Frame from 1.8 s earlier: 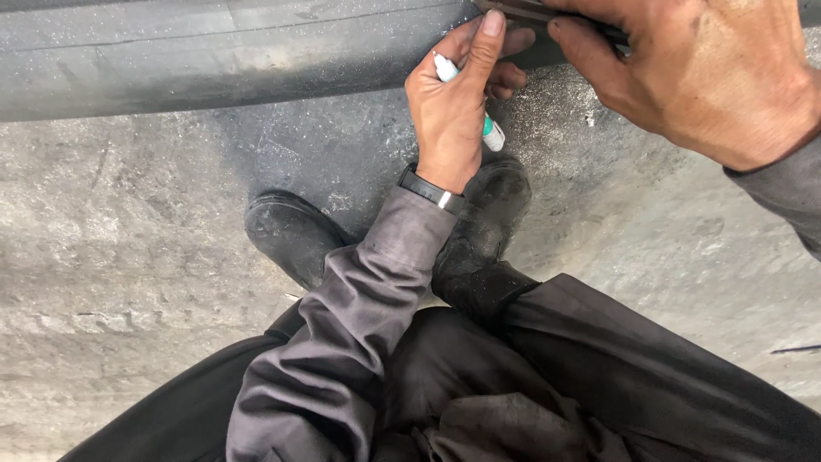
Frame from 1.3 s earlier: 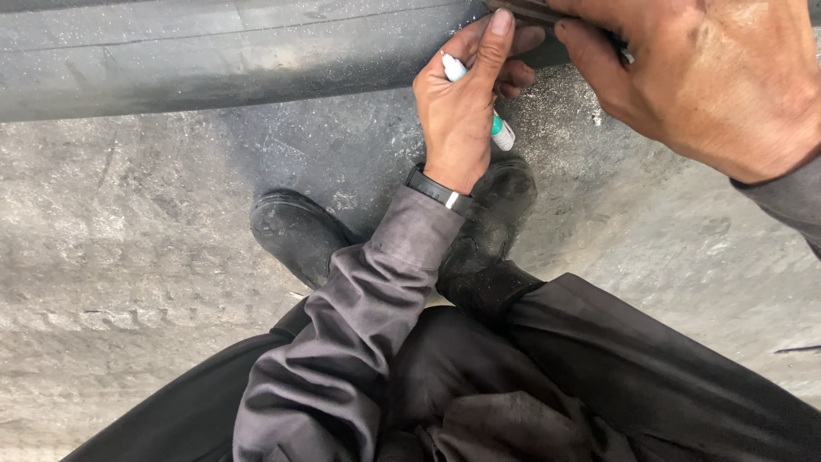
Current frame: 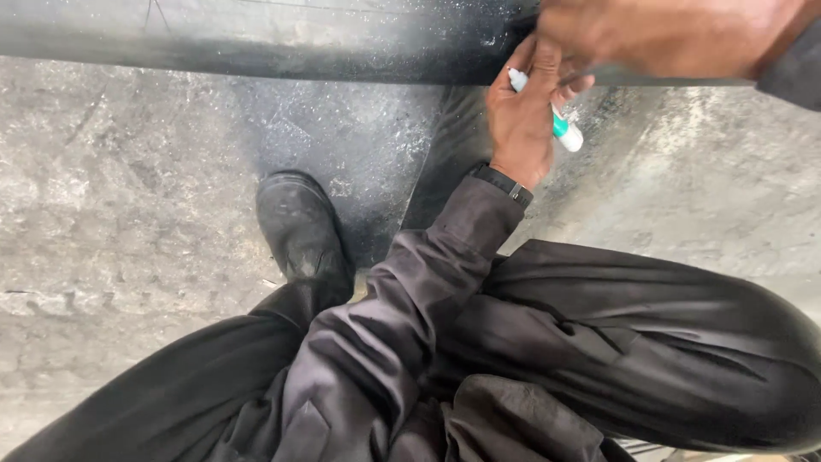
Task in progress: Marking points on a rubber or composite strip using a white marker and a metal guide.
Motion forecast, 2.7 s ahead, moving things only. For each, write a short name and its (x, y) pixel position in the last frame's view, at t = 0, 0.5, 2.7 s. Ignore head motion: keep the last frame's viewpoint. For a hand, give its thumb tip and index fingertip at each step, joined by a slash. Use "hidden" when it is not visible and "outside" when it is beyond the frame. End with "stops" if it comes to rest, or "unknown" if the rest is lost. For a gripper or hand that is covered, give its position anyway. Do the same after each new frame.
white and teal marker pen: (545, 110) (539, 120) (296, 89)
left hand: (549, 47)/(560, 30) (552, 42)/(563, 59) (207, 30)/outside
right hand: (582, 47)/(587, 25) (570, 70)/(603, 55) unknown

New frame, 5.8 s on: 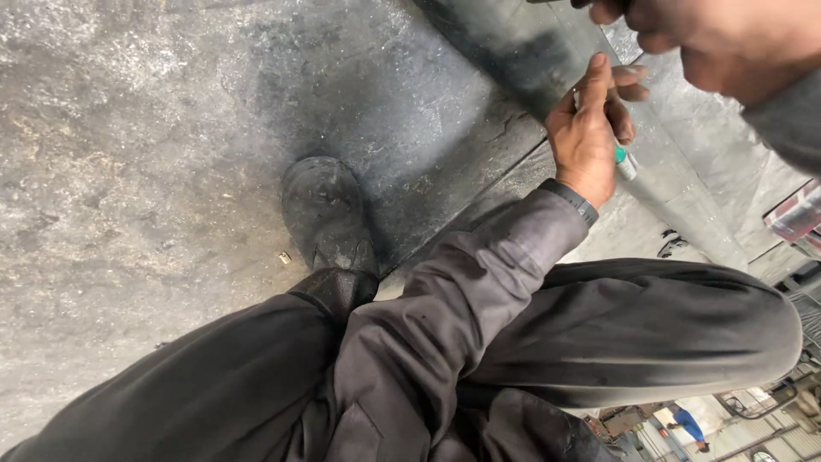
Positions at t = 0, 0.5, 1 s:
white and teal marker pen: (607, 137) (601, 141) (673, 211)
left hand: (597, 58)/(630, 83) (606, 73)/(622, 82) (654, 170)/(718, 156)

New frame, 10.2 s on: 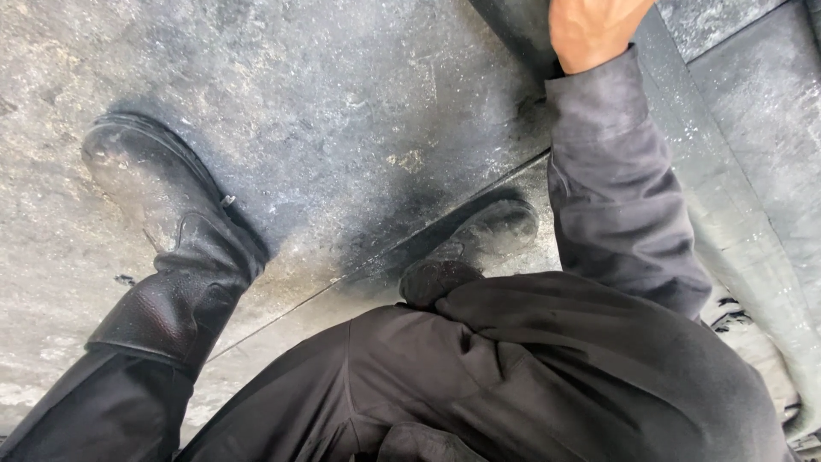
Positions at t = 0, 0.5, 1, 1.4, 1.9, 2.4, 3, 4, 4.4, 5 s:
white and teal marker pen: hidden hidden hidden hidden hidden outside outside (751, 415) stops
metal divider caliper: hidden hidden outside hidden hidden outside outside (804, 425) stops

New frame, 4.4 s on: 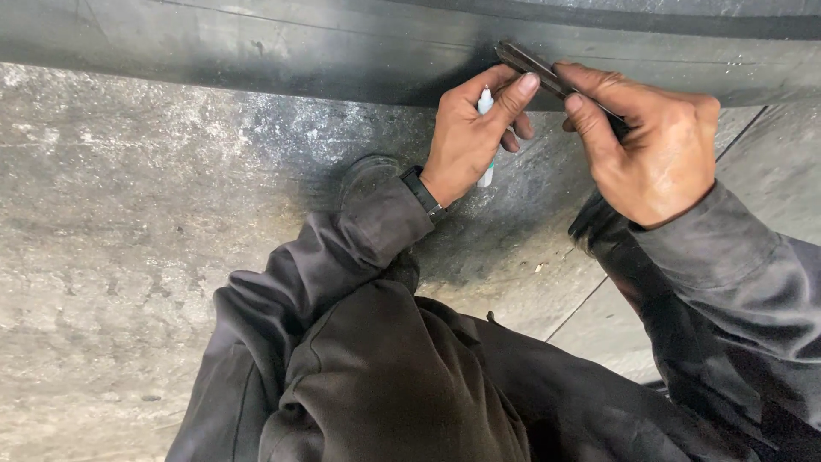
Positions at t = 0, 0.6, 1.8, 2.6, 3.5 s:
white and teal marker pen: (486, 136) (488, 137) (493, 160) (476, 162) (476, 203)
metal divider caliper: (564, 87) (561, 83) (564, 57) (510, 111) (516, 71)
left hand: (531, 85)/(542, 83) (529, 84)/(542, 80) (529, 101)/(563, 97) (501, 91)/(520, 122) (519, 164)/(539, 174)
right hand: (571, 97)/(567, 64) (570, 96)/(563, 67) (555, 63)/(568, 26) (537, 146)/(536, 104) (539, 79)/(547, 59)

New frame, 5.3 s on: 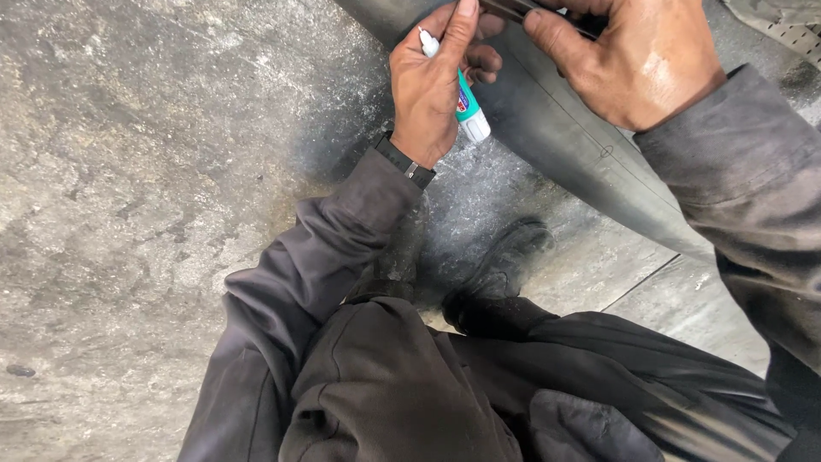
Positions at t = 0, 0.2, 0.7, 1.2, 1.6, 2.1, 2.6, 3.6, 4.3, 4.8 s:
white and teal marker pen: (455, 86) (454, 86) (465, 98) (460, 101) (475, 84) (443, 89) (453, 142) (697, 225) (659, 180) (657, 176)
metal divider caliper: (532, 12) (528, 13) outside outside outside (454, 21) outside (543, 245) (535, 227) (534, 226)
left hand: (462, 14)/(484, 5) (458, 12)/outside (483, 29)/(502, 20) (483, 38)/(500, 22) outside/(509, 18) outside/(466, 26) (456, 58)/(499, 75) (569, 231)/(559, 237) (549, 209)/(545, 224) (548, 209)/(546, 224)

